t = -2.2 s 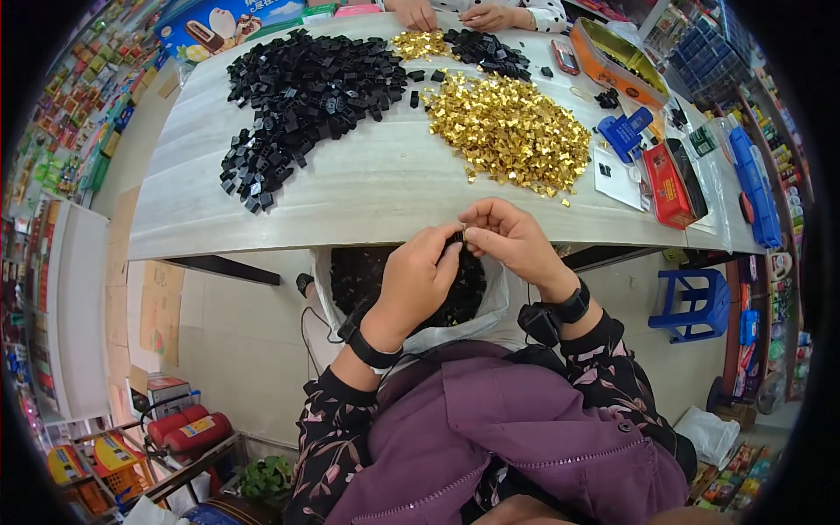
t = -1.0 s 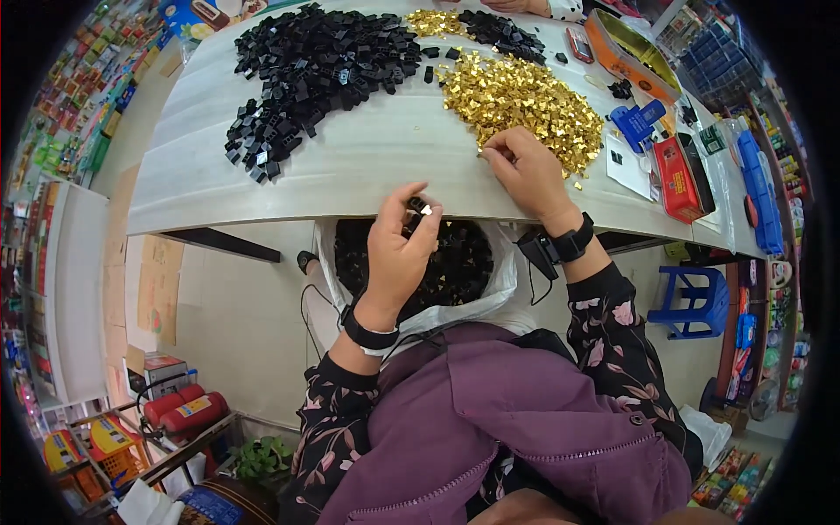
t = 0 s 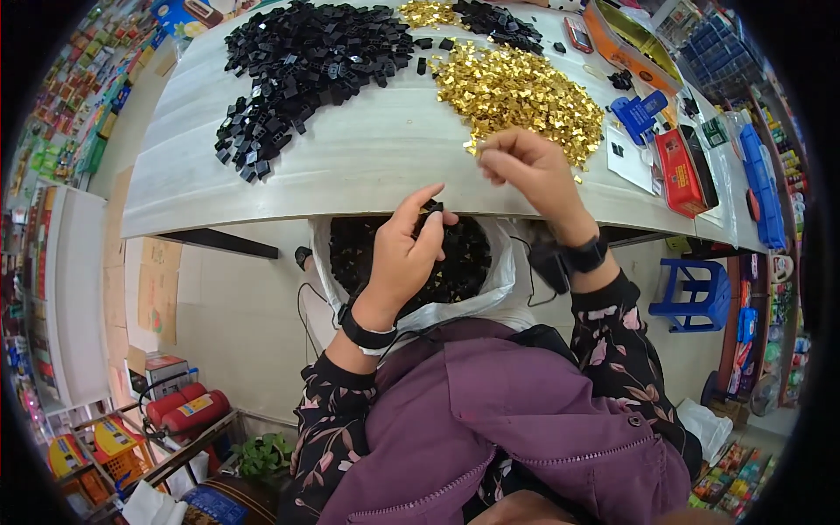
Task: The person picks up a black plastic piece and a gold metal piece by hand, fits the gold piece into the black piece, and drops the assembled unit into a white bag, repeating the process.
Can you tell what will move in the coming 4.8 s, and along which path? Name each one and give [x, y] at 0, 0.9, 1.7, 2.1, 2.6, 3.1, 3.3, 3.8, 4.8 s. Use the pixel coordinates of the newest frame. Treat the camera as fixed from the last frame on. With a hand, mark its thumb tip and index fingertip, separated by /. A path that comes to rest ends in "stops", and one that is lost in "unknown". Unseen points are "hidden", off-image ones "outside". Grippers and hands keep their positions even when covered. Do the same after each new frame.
black plastic piece: [432, 209] [441, 219] [440, 234] hidden hidden hidden hidden hidden hidden
black plastic piece: hidden hidden hidden hidden [296, 162] [339, 154] [411, 170] [440, 211] [440, 172]
gold metal piece: [478, 160] [456, 218] [445, 232] hidden hidden hidden hidden hidden hidden
gold metal piece: hidden hidden hidden hidden hidden hidden [451, 171] [453, 211] [444, 180]
left hand: [437, 217]/[439, 196] [444, 232]/[439, 207] [442, 248]/[447, 224] [412, 252]/[411, 228] [296, 174]/[281, 165] [347, 160]/[335, 141] [416, 189]/[414, 165] [441, 224]/[446, 197] [449, 186]/[444, 162]
right hand: [489, 157]/[482, 152] [469, 210]/[466, 215] [454, 231]/[455, 236] [494, 154]/[499, 150] [483, 158]/[491, 154] [468, 172]/[471, 169] [464, 174]/[459, 178] [459, 209]/[459, 212] [470, 158]/[470, 155]

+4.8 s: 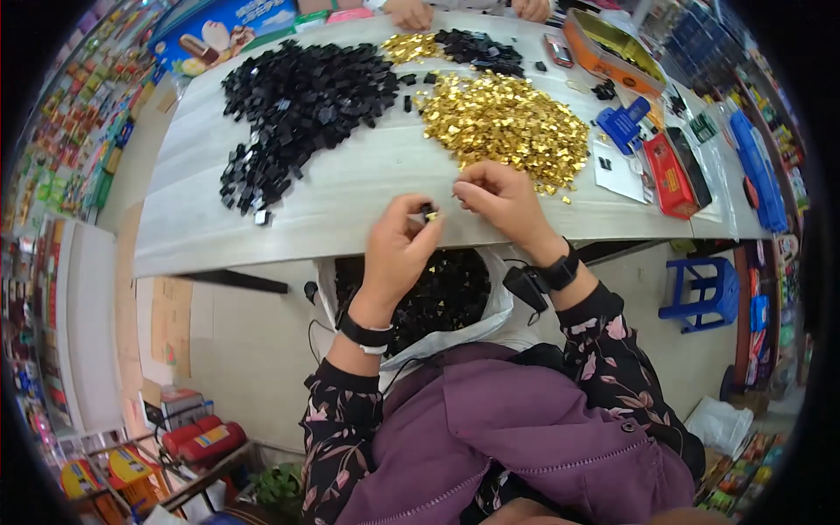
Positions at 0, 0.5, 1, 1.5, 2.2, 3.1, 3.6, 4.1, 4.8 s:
black plastic piece: [262, 218] [262, 218] [262, 218] [262, 218] [262, 218] [262, 218] [262, 218] [267, 212] [347, 205]
gold metal piece: [455, 194] [441, 211] [443, 213] [443, 217] [444, 217] [447, 218] hidden hidden hidden
left hand: [437, 222]/[431, 200] [436, 226]/[437, 206] [433, 225]/[437, 207] [436, 229]/[439, 210] [438, 229]/[441, 210] [442, 233]/[444, 212] [316, 217]/[325, 209] [279, 219]/[262, 212] [346, 211]/[343, 211]
right hand: [456, 193]/[456, 190] [452, 216]/[450, 206] [456, 218]/[448, 210] [457, 221]/[448, 210] [459, 221]/[450, 212] [456, 215]/[454, 219] [472, 190]/[472, 175] [468, 182]/[473, 174] [472, 186]/[476, 180]

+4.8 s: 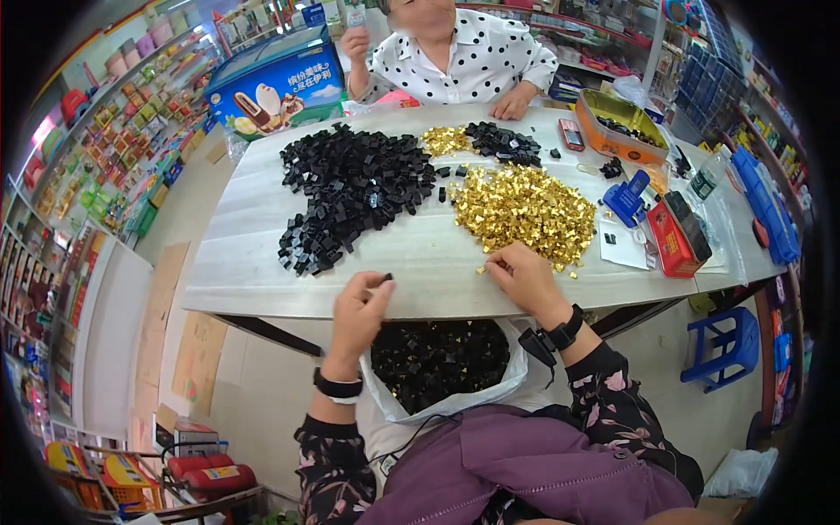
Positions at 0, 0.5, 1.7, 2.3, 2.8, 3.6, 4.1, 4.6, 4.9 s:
black plastic piece: [387, 278] [459, 274] [441, 263] [455, 265] [457, 270] [467, 276] [459, 275] [419, 283] hidden
gold metal piece: [482, 269] [473, 269] [448, 260] [451, 269] [453, 269] hidden hidden hidden hidden
gold metal piece: hidden hidden [481, 270] [475, 271] [475, 267] [474, 274] [464, 273] hidden hidden
left hand: [386, 283]/[383, 283] [465, 278]/[467, 269] [452, 270]/[453, 254] [463, 274]/[460, 262] [461, 276]/[461, 262] [467, 284]/[471, 271] [463, 283]/[469, 270] [426, 253]/[433, 253] [386, 218]/[374, 218]
right hand: [492, 267]/[496, 262] [485, 269]/[483, 269] [493, 264]/[494, 265] [482, 269]/[484, 260] [480, 268]/[479, 263] [480, 271]/[477, 268] [471, 271]/[475, 280] [491, 260]/[492, 247] [482, 265]/[486, 255]

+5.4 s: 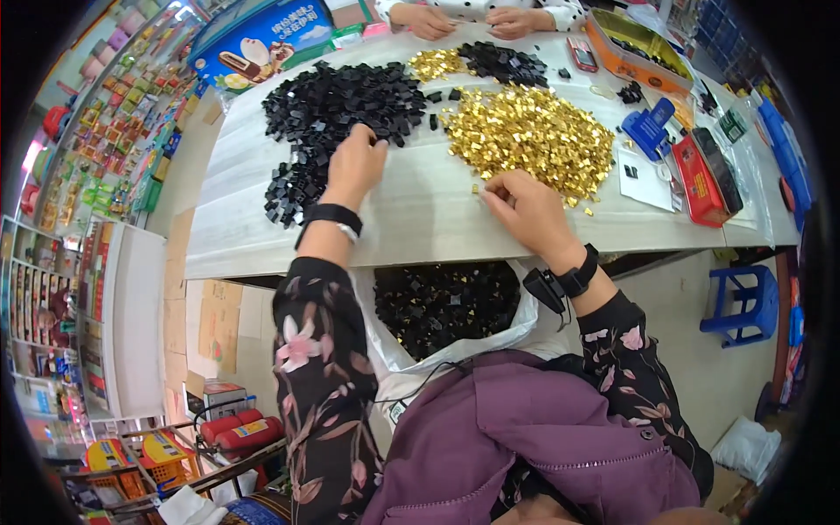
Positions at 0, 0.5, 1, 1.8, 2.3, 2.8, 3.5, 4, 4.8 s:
black plastic piece: [371, 139] [445, 211] [455, 208] [393, 171] [377, 161] [443, 183] [442, 191] [453, 205] [451, 202]
gold metal piece: hidden [492, 192] [466, 207] [410, 176] [370, 157] [452, 178] [450, 186] [449, 193] [446, 206]
gold metal piece: [475, 189] [475, 189] [475, 189] [475, 189] [475, 189] [475, 189] [469, 205] [466, 202] [459, 197]
left hand: [384, 147]/[365, 138] [452, 219]/[450, 206] [456, 216]/[460, 202] [393, 179]/[402, 166] [367, 167]/[377, 154] [433, 187]/[431, 168] [445, 198]/[446, 184] [457, 214]/[459, 200] [456, 213]/[457, 194]
right hand: [488, 198]/[496, 193] [492, 202]/[496, 198] [468, 200]/[470, 206] [443, 239]/[445, 239] [420, 318]/[410, 286] [420, 322]/[417, 305] [480, 208]/[481, 196] [479, 202]/[480, 202] [469, 194]/[464, 196]

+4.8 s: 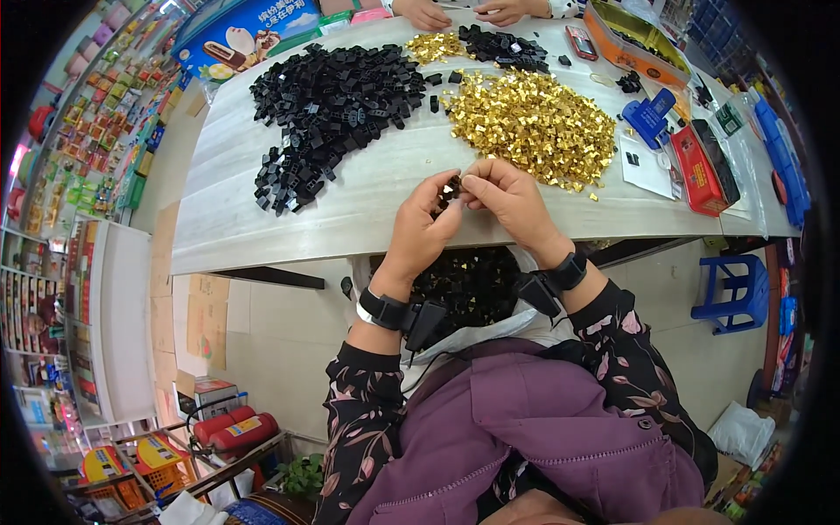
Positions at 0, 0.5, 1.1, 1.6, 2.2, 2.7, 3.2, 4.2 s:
black plastic piece: [451, 186] [455, 194] [458, 196] [446, 191] [430, 185] [457, 193] [460, 194] hidden
left hand: [457, 197]/[458, 178] [459, 202]/[458, 186] [461, 204]/[466, 185] [453, 182]/[462, 173] [450, 187]/[442, 171] [462, 205]/[462, 184] [461, 207]/[464, 189] [447, 271]/[449, 246]
right hand: [472, 178]/[466, 180] [473, 183]/[472, 191] [469, 186]/[475, 195] [461, 175]/[464, 185] [478, 215]/[481, 210] [470, 183]/[468, 189] [473, 192]/[475, 200] [485, 179]/[489, 169]

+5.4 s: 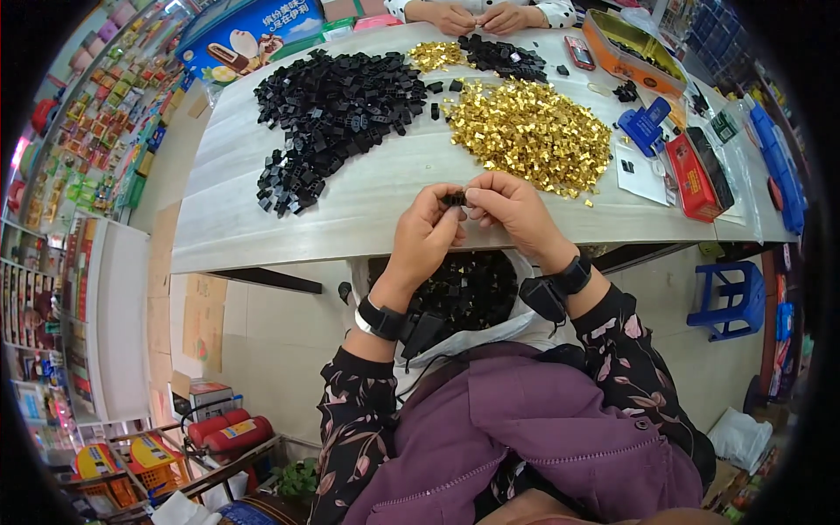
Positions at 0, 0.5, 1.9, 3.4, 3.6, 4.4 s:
black plastic piece: [454, 199] [459, 202] [441, 189] [460, 202] [456, 200] [396, 199]
gold metal piece: [466, 198] [470, 202] [443, 194] hidden hidden hidden
gold metal piece: hidden hidden [486, 170] [466, 201] [461, 199] [396, 196]
left hand: [456, 209]/[459, 192] [459, 211]/[461, 195] [451, 200]/[441, 176] [461, 214]/[465, 199] [457, 213]/[461, 197] [378, 192]/[397, 190]
right hand: [472, 191]/[468, 194] [474, 198]/[474, 206] [494, 182]/[492, 178] [474, 200]/[479, 206] [467, 198]/[472, 207] [477, 178]/[482, 173]

